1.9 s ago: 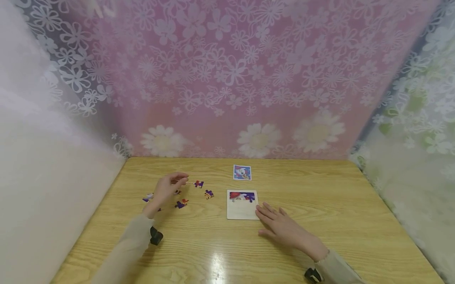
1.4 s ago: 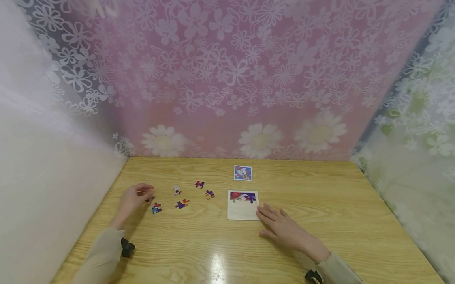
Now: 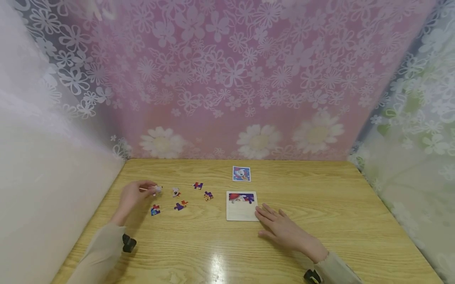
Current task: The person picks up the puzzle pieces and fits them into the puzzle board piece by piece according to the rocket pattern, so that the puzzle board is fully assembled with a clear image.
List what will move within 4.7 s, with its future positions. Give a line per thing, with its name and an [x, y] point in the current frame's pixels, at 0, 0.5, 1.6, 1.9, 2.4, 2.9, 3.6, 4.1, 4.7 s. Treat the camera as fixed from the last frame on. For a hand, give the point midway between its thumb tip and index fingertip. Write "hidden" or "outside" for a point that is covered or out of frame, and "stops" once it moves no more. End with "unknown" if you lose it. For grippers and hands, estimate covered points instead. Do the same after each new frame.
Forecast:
white and purple puzzle piece: [157, 190] [177, 183] [221, 189] [232, 199] [234, 204] stops
left hand: [162, 187] [181, 180] [226, 185] [236, 195] [240, 201] [241, 203] [238, 193] [220, 180] [188, 179]

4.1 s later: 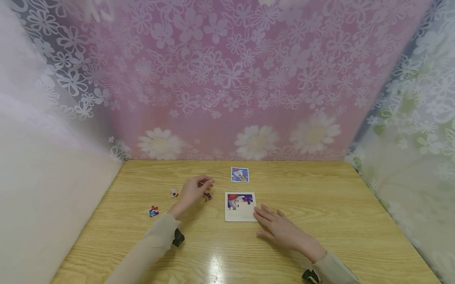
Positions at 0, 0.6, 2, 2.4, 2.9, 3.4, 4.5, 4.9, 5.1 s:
white puzzle piece with dark spot: [174, 193] [174, 193] [178, 187] [188, 182] [208, 182] [229, 188] [241, 205] stops
left hand: [218, 181] [187, 180] [183, 181] [193, 178] [213, 177] [234, 182] [247, 201] stops

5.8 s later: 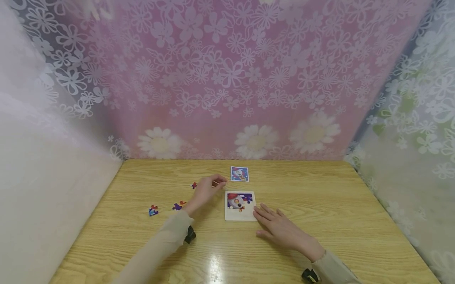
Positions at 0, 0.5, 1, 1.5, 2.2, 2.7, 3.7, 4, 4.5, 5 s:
purple and red puzzle piece: [195, 185] [195, 185] [197, 186] [196, 183] [208, 179] [232, 186] [249, 203] stops
left hand: [230, 182] [206, 177] [201, 185] [198, 180] [209, 177] [233, 183] [251, 201] [251, 202] [252, 203] [250, 195]

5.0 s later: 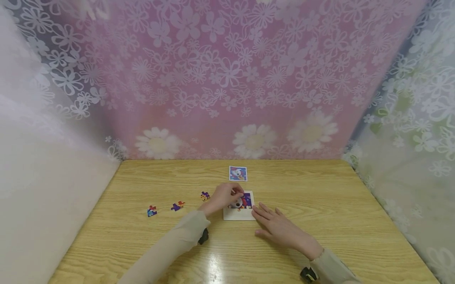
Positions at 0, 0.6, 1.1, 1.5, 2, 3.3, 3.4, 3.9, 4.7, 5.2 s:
blue and red puzzle piece: [151, 211] [151, 211] [151, 211] [151, 211] [151, 211] [155, 203] [158, 202] [176, 196] [205, 195] [225, 204]
left hand: [248, 194] [231, 185] [201, 184] [178, 188] [158, 201] [160, 196] [163, 195] [181, 189] [210, 188] [229, 198]

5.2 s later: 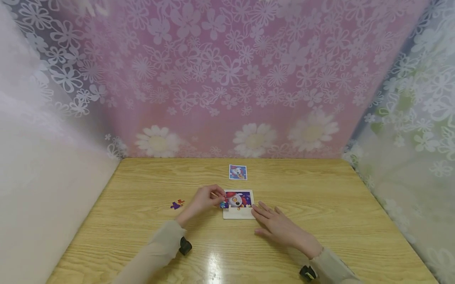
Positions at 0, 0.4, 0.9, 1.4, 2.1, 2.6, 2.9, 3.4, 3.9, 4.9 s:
blue and red puzzle piece: [225, 203] [229, 210] stops
left hand: [229, 197] [234, 203] [235, 207] [236, 208] [235, 208] [230, 198] [217, 188] [193, 183] [180, 200] [183, 200]

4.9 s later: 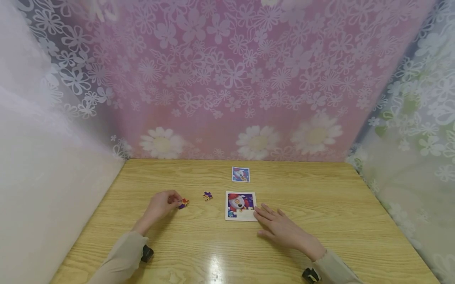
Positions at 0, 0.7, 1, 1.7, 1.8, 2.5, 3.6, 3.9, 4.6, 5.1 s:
purple and orange puzzle piece: [183, 204] [194, 191] [208, 189] [238, 203] [240, 205] [242, 212] stops
left hand: [187, 201] [197, 188] [212, 186] [243, 198] [244, 199] [247, 208] [246, 208] [243, 199] [220, 182] [213, 193]

